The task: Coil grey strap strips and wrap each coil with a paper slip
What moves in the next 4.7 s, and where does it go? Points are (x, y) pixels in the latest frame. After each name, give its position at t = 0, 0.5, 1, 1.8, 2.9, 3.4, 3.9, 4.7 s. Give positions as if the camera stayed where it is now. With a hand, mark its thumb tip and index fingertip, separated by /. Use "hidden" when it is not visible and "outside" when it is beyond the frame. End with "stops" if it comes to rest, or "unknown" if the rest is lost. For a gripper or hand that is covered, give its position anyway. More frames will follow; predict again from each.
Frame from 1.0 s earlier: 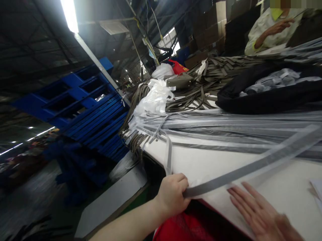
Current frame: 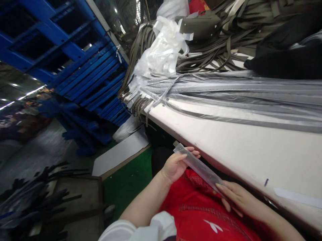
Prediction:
grey strap in translucent sleeve: (199, 167) (206, 178) (206, 180) (207, 190) (186, 171) (162, 157) (180, 181) (171, 156)
left hand: (188, 156)/(194, 150) (197, 163)/(199, 166) (208, 182)/(206, 166) (203, 198)/(199, 210) (183, 168)/(184, 193) (157, 156)/(161, 139) (180, 165)/(172, 194) (168, 158)/(161, 165)
right hand: (216, 185)/(218, 197) (215, 187)/(213, 193) (214, 184)/(217, 200) (211, 205)/(206, 190) (196, 173)/(190, 153) (183, 197)/(179, 204) (194, 179)/(183, 157) (199, 166)/(197, 166)

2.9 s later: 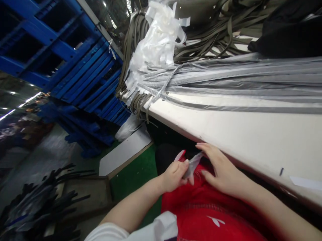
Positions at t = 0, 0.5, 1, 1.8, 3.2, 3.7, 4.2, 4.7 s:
grey strap in translucent sleeve: (193, 165) (166, 153) (187, 175) (176, 150) (162, 137) (186, 156) (166, 161) (153, 135)
left hand: (189, 162)/(193, 188) (162, 152)/(164, 134) (187, 159)/(180, 190) (172, 152)/(166, 161) (146, 125)/(156, 134) (194, 164)/(184, 169) (160, 146)/(156, 174) (141, 127)/(150, 128)
right hand: (203, 166)/(195, 146) (193, 192)/(188, 199) (201, 172)/(189, 151) (207, 159)/(204, 159) (198, 173)/(194, 177) (209, 165)/(211, 172) (191, 178)/(185, 164) (187, 177)/(184, 181)

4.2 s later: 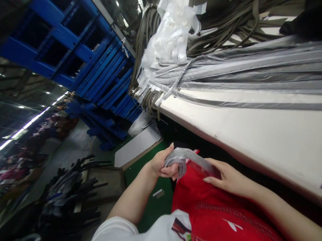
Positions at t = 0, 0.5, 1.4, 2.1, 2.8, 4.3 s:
grey strap in translucent sleeve: (178, 159) (166, 132) (201, 171) (231, 189) (237, 195) (239, 203)
white paper slip: outside outside outside outside outside (311, 204)
left hand: (172, 143)/(168, 171) (153, 124)/(163, 125) (202, 160)/(197, 185) (236, 181)/(241, 172) (241, 176)/(251, 180) (245, 185)/(246, 193)
right hand: (205, 178)/(198, 163) (201, 177)/(197, 181) (218, 171)/(214, 174) (229, 186)/(233, 187) (243, 195)/(235, 191) outside

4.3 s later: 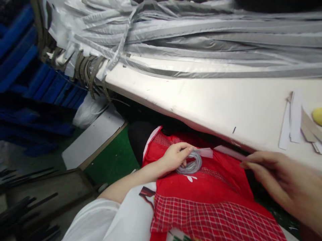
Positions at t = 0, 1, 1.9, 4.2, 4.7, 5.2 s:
grey strap in translucent sleeve: (190, 162) (190, 163) (192, 165) hidden hidden (190, 141)
white paper slip: (230, 153) (194, 161) (197, 150) hidden hidden (197, 142)
piece of clear tape: hidden hidden hidden outside outside (272, 151)
right hand: (249, 165)/(244, 160) (199, 162)/(202, 165) (197, 146)/(196, 154) outside outside (257, 154)/(255, 158)

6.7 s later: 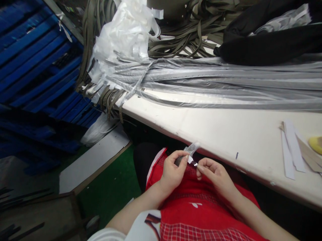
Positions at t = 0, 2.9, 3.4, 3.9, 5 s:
grey strap in translucent sleeve: (186, 156) (245, 30) stops
grey strap in translucent sleeve: (201, 105) (201, 105) (223, 105) (208, 166) (168, 151)
left hand: (188, 157)/(189, 156) (224, 87)/(219, 86) (205, 114)/(197, 117) (204, 182)/(191, 183) (161, 133)/(165, 133)

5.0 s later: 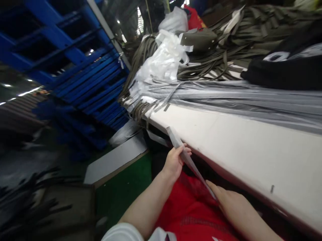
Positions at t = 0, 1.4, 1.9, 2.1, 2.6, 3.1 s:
grey strap in translucent sleeve: (190, 163) (203, 187) (205, 191) (205, 196) (200, 184) (197, 172)
left hand: (183, 145)/(186, 146) (195, 188)/(197, 177) (199, 180)/(192, 187) (196, 194)/(186, 202) (192, 197)/(200, 209) (193, 180)/(189, 190)

